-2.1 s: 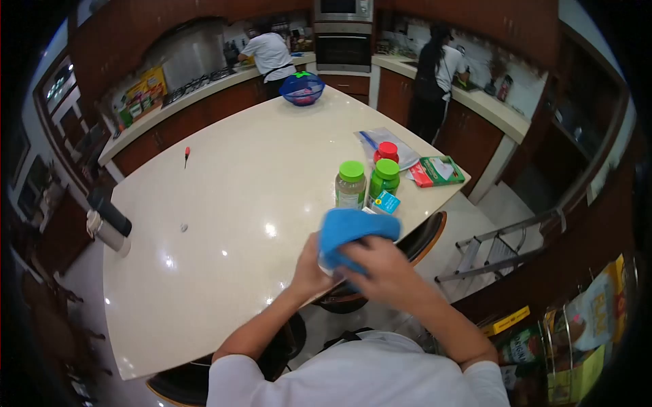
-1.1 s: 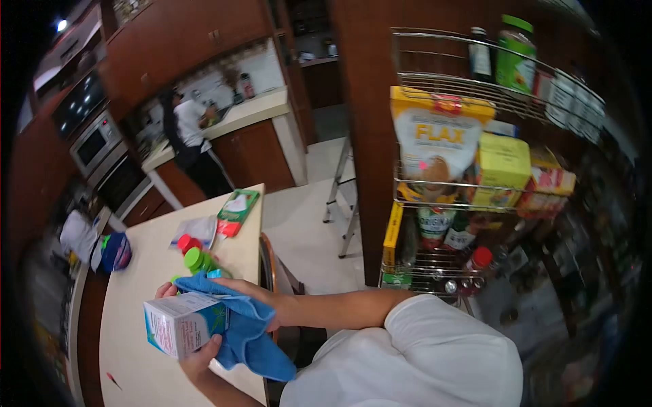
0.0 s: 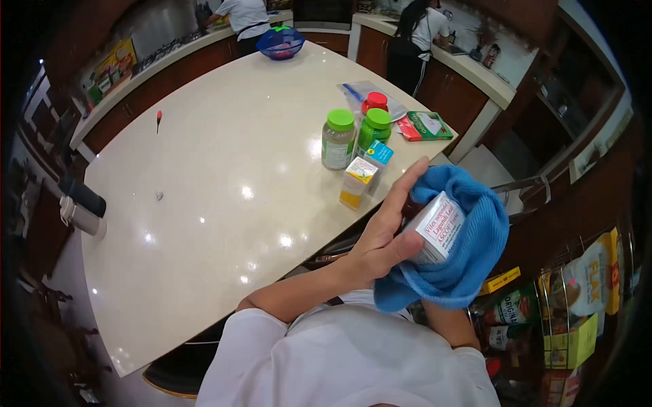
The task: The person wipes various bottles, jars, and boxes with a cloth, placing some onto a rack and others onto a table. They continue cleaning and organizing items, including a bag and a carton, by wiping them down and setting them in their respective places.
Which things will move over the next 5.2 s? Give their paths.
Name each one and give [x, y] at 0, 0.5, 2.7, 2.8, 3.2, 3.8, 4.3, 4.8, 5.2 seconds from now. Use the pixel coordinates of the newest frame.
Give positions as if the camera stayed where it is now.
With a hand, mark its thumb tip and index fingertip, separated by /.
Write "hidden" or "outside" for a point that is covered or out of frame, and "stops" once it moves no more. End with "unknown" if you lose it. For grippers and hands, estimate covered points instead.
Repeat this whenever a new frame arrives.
blue cloth: [471, 239] [516, 207] hidden hidden [513, 276] [440, 241] [454, 242] [454, 242] [555, 262]
white and teal medicine box: [433, 228] [315, 169] [330, 161] stops
small brown bottle with white cap: hidden hidden hidden hidden hidden [484, 184] [446, 196] [439, 229] [387, 134]
left hand: [409, 228]/[419, 159] [300, 158]/[299, 152] unknown
right hand: [416, 226]/[440, 191] [528, 226]/[509, 184] unknown

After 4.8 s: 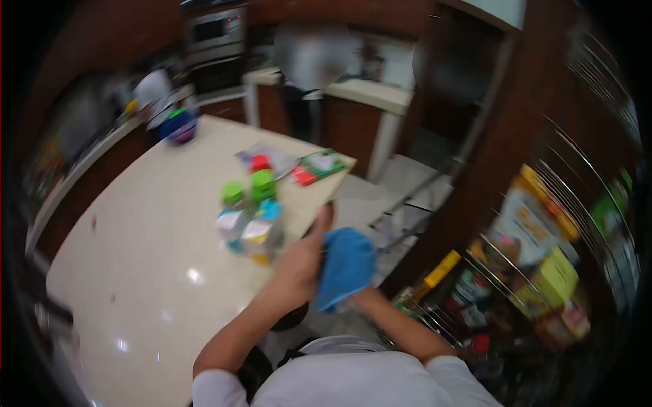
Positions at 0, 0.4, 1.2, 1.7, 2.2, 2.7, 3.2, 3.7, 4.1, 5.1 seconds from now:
blue cloth: [344, 265] [433, 245] [619, 189] [612, 172] [619, 234] [429, 182] [335, 177] [346, 212] [364, 217] [403, 261]
small brown bottle with white cap: [323, 259] [232, 204] [185, 227] stops
clear jar with green lid and label: [609, 209] [609, 209] [609, 216] [600, 203] [588, 156] [399, 179] [327, 187] [333, 228] [349, 147] [353, 223]
left hand: [326, 266]/[319, 204] [260, 211]/[224, 163] [194, 220]/[178, 209] [223, 198]/[199, 150] [508, 247]/[531, 81] [378, 235]/[377, 169] [322, 231]/[292, 173] [320, 259]/[323, 192] [310, 228]/[286, 163] [371, 221]/[353, 175]
right hand: [320, 249]/[327, 246] [429, 239]/[432, 222] [624, 167]/[625, 159] [618, 159]/[620, 146] unknown

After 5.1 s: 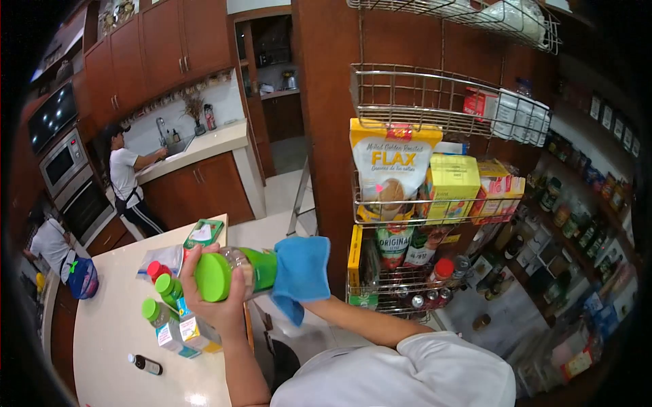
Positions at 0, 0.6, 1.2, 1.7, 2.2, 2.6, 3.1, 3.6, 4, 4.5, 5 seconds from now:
blue cloth: [302, 273] [330, 306] [491, 239] [519, 255] [506, 254] [515, 261] [522, 264] [537, 244] [550, 209] [443, 228] [274, 294]
clear jar with green lid and label: [239, 274] [268, 276] [412, 17] [453, 72] [434, 84] stops
red and white Tylenol box: [480, 104] [480, 104] [480, 104] [480, 104] [480, 104] [480, 104] [499, 88] [495, 58] [530, 93] [397, 236] [290, 244]
left hand: [239, 267]/[200, 243] [229, 266]/[215, 218] outside [487, 60]/[471, 35] [467, 55]/[456, 27] [492, 97]/[479, 83] [504, 93]/[488, 85] [494, 56]/[477, 43] [514, 112]/[522, 56] [402, 260]/[380, 210] [326, 262]/[266, 246]
right hand: [276, 277]/[272, 250] [307, 264]/[285, 254] [500, 198]/[481, 184] [532, 230]/[523, 221] [529, 251]/[522, 245] [530, 259]/[523, 253] [535, 264]/[528, 258] [538, 234]/[531, 222] [534, 210]/[537, 184] [383, 222]/[398, 183] [280, 271]/[278, 249]

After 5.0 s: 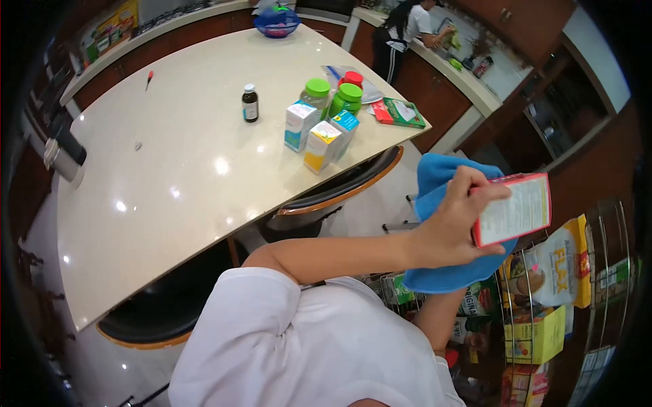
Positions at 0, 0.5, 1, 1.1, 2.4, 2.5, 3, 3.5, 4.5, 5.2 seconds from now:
blue cloth: [440, 209] [490, 248] [458, 215] [441, 208] [483, 197] [528, 239] hidden hidden hidden [560, 358]
red and white Tylenol box: [511, 210] [457, 197] [428, 184] [417, 176] [450, 251] [463, 259] [433, 144] [383, 121] [374, 130] [374, 130]
left hand: [499, 250]/[507, 187] [461, 151]/[476, 164] [418, 187]/[451, 150] [415, 178]/[445, 140] [447, 262]/[462, 238] [455, 277]/[477, 239] [416, 156]/[431, 115] [378, 135]/[374, 125] unknown
right hand: [471, 207]/[485, 197] [490, 203]/[499, 194] [442, 164]/[442, 162] [435, 157]/[435, 156] [500, 175]/[504, 164] [550, 220]/[556, 207] unknown

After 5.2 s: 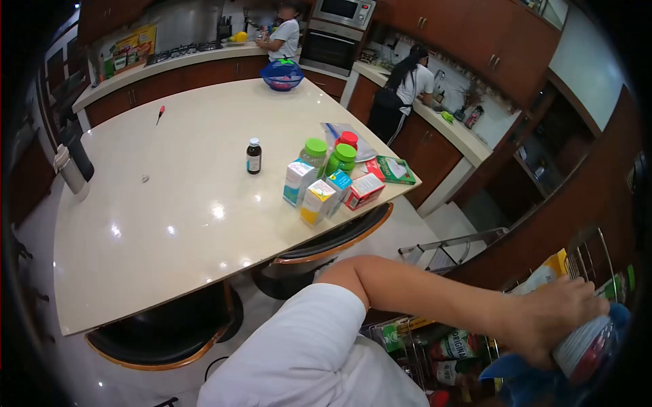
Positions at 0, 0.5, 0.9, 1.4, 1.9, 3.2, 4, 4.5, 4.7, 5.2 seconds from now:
blue cloth: [545, 379] [507, 307] [421, 266] [449, 236] [407, 250] [279, 223] stops
clear vitamin bottle with dark blue cap: [588, 348] [533, 268] [477, 223] [416, 180] [388, 192] [246, 186] [247, 184] [252, 178] stops
left hand: [541, 359]/[604, 301] [488, 292]/[525, 225] [456, 247]/[469, 184] [429, 167]/[417, 158] [394, 188]/[391, 172] [253, 173]/[249, 167] [249, 172]/[248, 168] [254, 165]/[249, 159] [259, 141]/[248, 127] [291, 139]/[295, 130]

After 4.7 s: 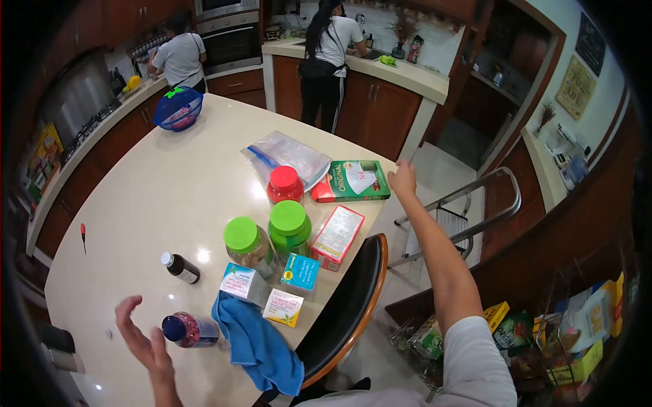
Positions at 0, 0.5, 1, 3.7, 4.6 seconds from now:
clear zip bag with blue seal: [287, 159] [286, 154] [363, 86] hidden hidden
left hand: [156, 321]/[133, 293] [193, 276]/[189, 258] [234, 260]/[227, 199] unknown
right hand: [390, 169]/[396, 163] [319, 146]/[321, 144] [410, 60]/[416, 50] unknown

